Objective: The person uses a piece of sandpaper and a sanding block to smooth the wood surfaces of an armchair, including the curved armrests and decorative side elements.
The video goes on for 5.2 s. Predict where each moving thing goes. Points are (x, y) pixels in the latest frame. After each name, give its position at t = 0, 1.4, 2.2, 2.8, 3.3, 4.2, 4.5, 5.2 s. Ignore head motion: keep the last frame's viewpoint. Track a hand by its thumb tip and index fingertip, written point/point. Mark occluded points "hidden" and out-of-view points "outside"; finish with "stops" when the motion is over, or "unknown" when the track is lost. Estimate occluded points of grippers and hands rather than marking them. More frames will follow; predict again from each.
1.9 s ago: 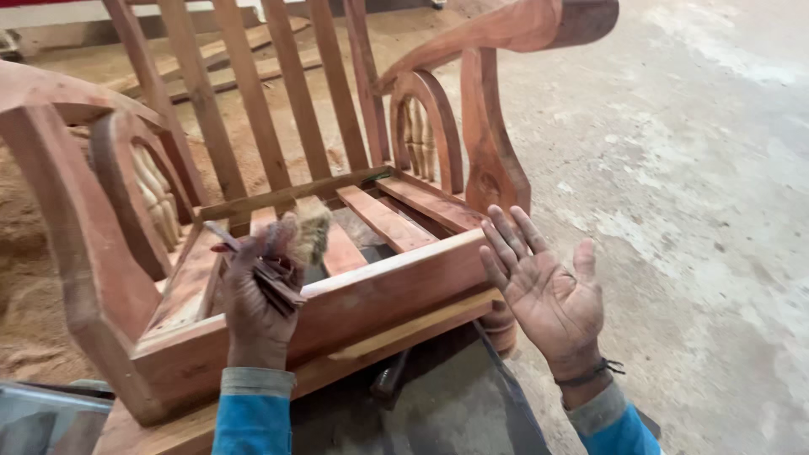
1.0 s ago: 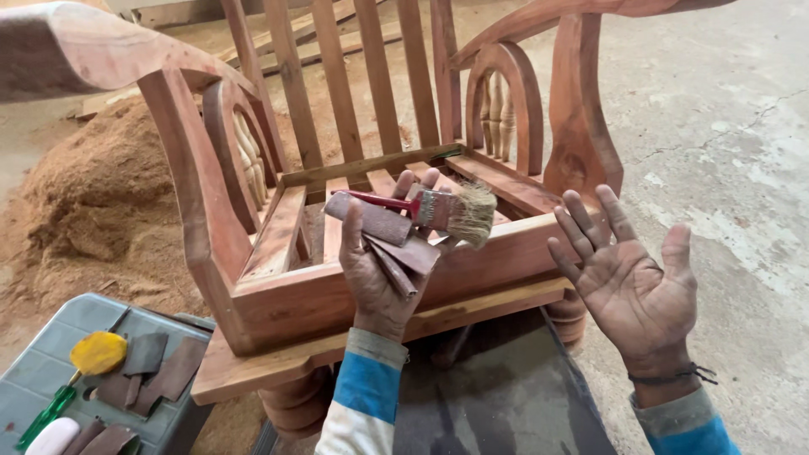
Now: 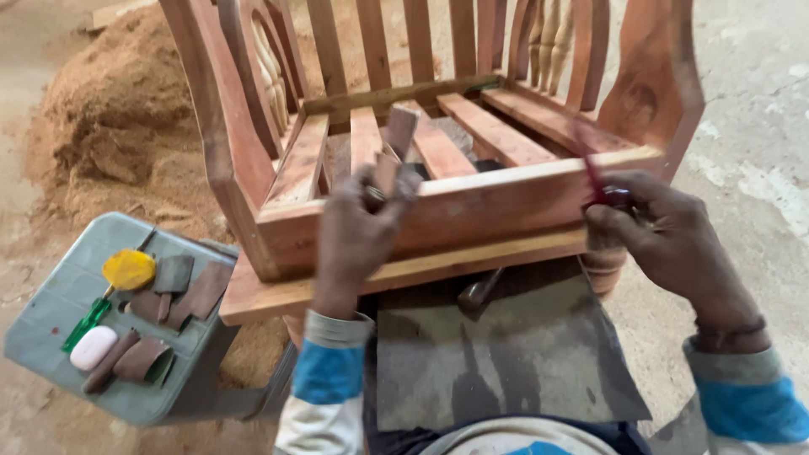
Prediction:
red-handled paintbrush: (607, 192) (489, 331) (489, 331) (489, 331) (489, 331) hidden hidden hidden
bundle of sandpaper scraps: (392, 154) (529, 334) (529, 334) (529, 334) hidden hidden hidden hidden
folded piece of brown sandpaper: hidden (632, 233) (596, 288) (525, 325) (534, 318) (664, 48) (675, 127) outside
left hand: (414, 177)/(399, 192) (552, 286)/(542, 247) (587, 204)/(626, 172) (475, 202)/(485, 174) (512, 206)/(505, 175) (596, 210)/(565, 159) (594, 215)/(579, 159) (606, 203)/(581, 162)
right hand: (591, 207)/(593, 185) (662, 242)/(650, 228) (626, 279)/(609, 248) (511, 344)/(511, 318) (563, 317)/(540, 292) (669, 48)/(674, 54) (665, 106)/(680, 127) (663, 15)/(680, 50)

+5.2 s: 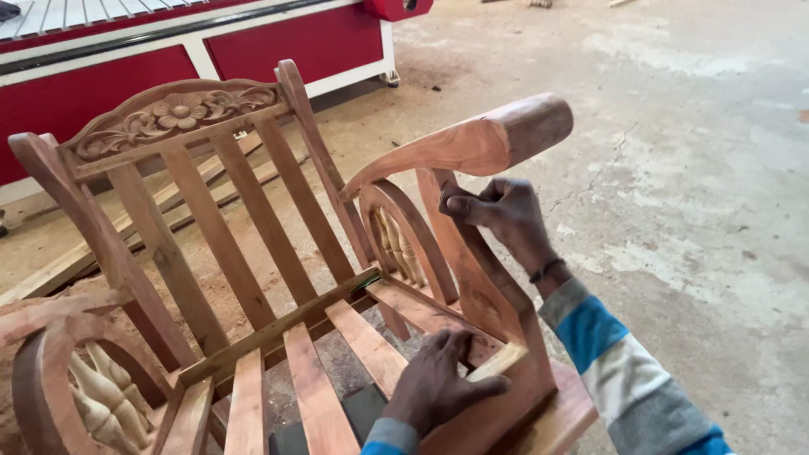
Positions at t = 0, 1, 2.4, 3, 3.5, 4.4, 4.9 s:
folded piece of brown sandpaper: (453, 201) (471, 192) (474, 219) (455, 182) (456, 189) (460, 179) (460, 178)
left hand: (505, 386)/(468, 334) (471, 426)/(411, 389) (477, 409)/(423, 383) (485, 409)/(432, 385) (485, 412)/(434, 385) (487, 410)/(436, 375) (491, 409)/(437, 382)
right hand: (459, 213)/(489, 227) (470, 195)/(494, 216) (478, 228)/(474, 202) (459, 191)/(457, 172) (463, 206)/(460, 182) (468, 180)/(464, 166) (467, 176)/(464, 157)

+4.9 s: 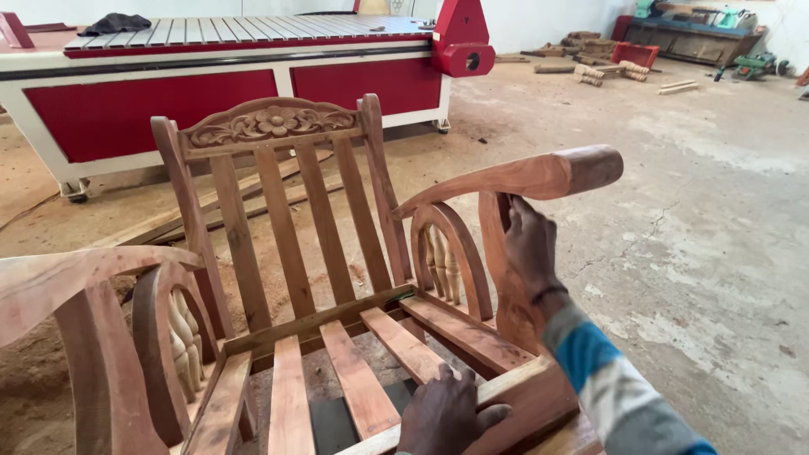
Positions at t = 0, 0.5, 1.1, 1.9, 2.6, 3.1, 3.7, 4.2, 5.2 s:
folded piece of brown sandpaper: (507, 211) (510, 214) (536, 271) (511, 230) (520, 239) (515, 227) (538, 282) (535, 291) (535, 288)
left hand: (510, 412)/(462, 385) (510, 413)/(464, 384) (509, 409)/(467, 388) (508, 409)/(467, 387) (506, 408)/(463, 382) (510, 405)/(468, 378) (511, 407)/(469, 387) (511, 407)/(467, 383) (503, 374)/(476, 348)
right hand: (514, 210)/(513, 195) (517, 216)/(515, 204) (540, 266)/(535, 249) (520, 232)/(514, 219) (525, 236)/(520, 217) (518, 232)/(517, 211) (544, 306)/(532, 270) (552, 310)/(529, 278) (536, 299)/(541, 293)

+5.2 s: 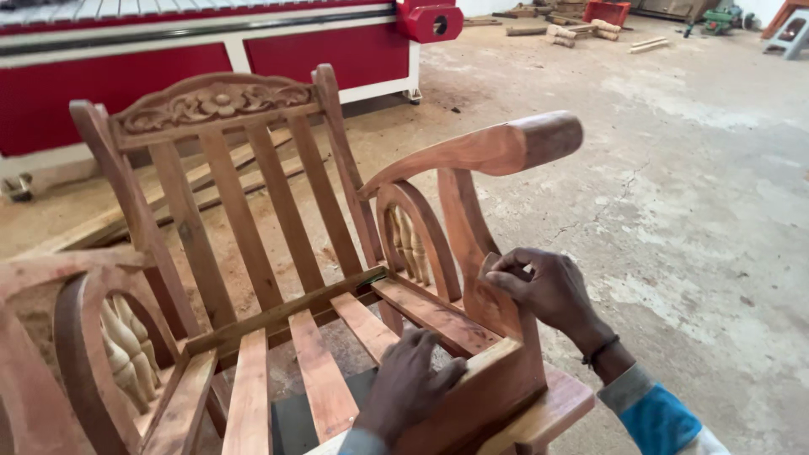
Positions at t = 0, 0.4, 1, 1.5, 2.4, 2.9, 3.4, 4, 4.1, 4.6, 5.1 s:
folded piece of brown sandpaper: (493, 268) (463, 206) (474, 263) (481, 274) (473, 249) (482, 273) (479, 263) (477, 244) (454, 186) (453, 193) (452, 207)
left hand: (463, 360)/(436, 335) (477, 356)/(463, 329) (476, 354)/(464, 330) (470, 351)/(463, 332) (466, 349)/(460, 332) (466, 350)/(462, 332) (470, 350)/(466, 330) (467, 350)/(462, 331) stops
right hand: (494, 279)/(499, 272) (466, 215)/(480, 218) (479, 267)/(492, 270) (482, 277)/(488, 275) (474, 250)/(486, 250) (487, 277)/(516, 286) (471, 255)/(492, 272) (473, 240)/(494, 262) (455, 189)/(471, 205) (458, 200)/(476, 205) (458, 213)/(486, 225)

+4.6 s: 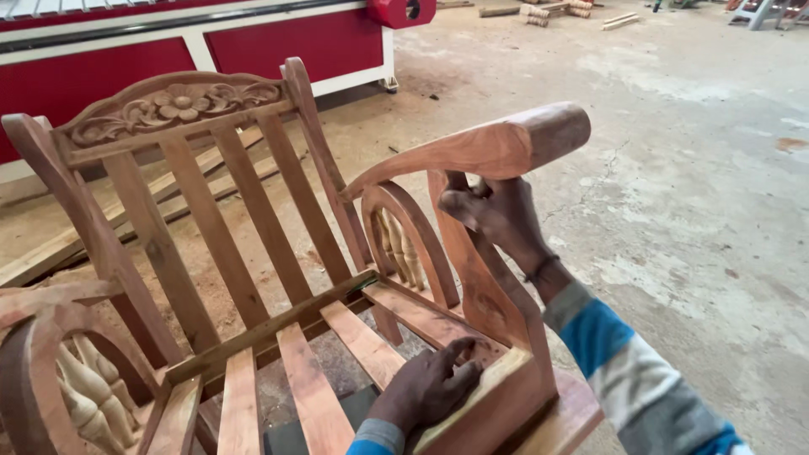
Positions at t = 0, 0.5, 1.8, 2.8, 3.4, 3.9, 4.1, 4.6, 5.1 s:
folded piece of brown sandpaper: (453, 196) (452, 210) (496, 289) (461, 218) (495, 205) (528, 303) (489, 254) (498, 270) (509, 298)
left hand: (473, 370)/(465, 341) (468, 371)/(464, 342) (467, 367)/(463, 338) (465, 369)/(463, 338) (464, 366)/(461, 346) (478, 366)/(468, 341) (476, 367)/(473, 348) (477, 369)/(470, 358) (477, 366)/(470, 363)
right hand: (459, 204)/(479, 207) (459, 216)/(489, 228) (491, 286)/(532, 301) (461, 219)/(497, 240) (499, 204)/(509, 220) (524, 302)/(518, 278) (489, 256)/(484, 231) (498, 275)/(492, 249) (525, 330)/(507, 288)

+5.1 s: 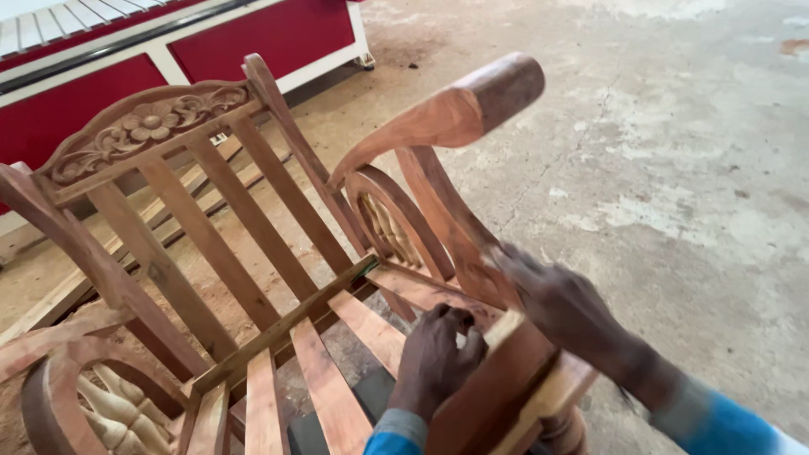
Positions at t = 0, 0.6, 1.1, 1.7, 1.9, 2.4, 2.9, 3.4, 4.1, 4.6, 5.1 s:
folded piece of brown sandpaper: (498, 259) (474, 232) (496, 256) (496, 254) (451, 198) (454, 207) (457, 207) (463, 212) (514, 267) (512, 267) (521, 268)
right hand: (518, 288)/(495, 250) (496, 250)/(473, 227) (527, 269)/(493, 252) (529, 269)/(492, 245) (473, 212)/(449, 192) (473, 217)/(454, 201) (473, 220)/(455, 200) (472, 231)/(459, 209) (543, 268)/(504, 257) (544, 264)/(499, 245) (548, 271)/(503, 250)

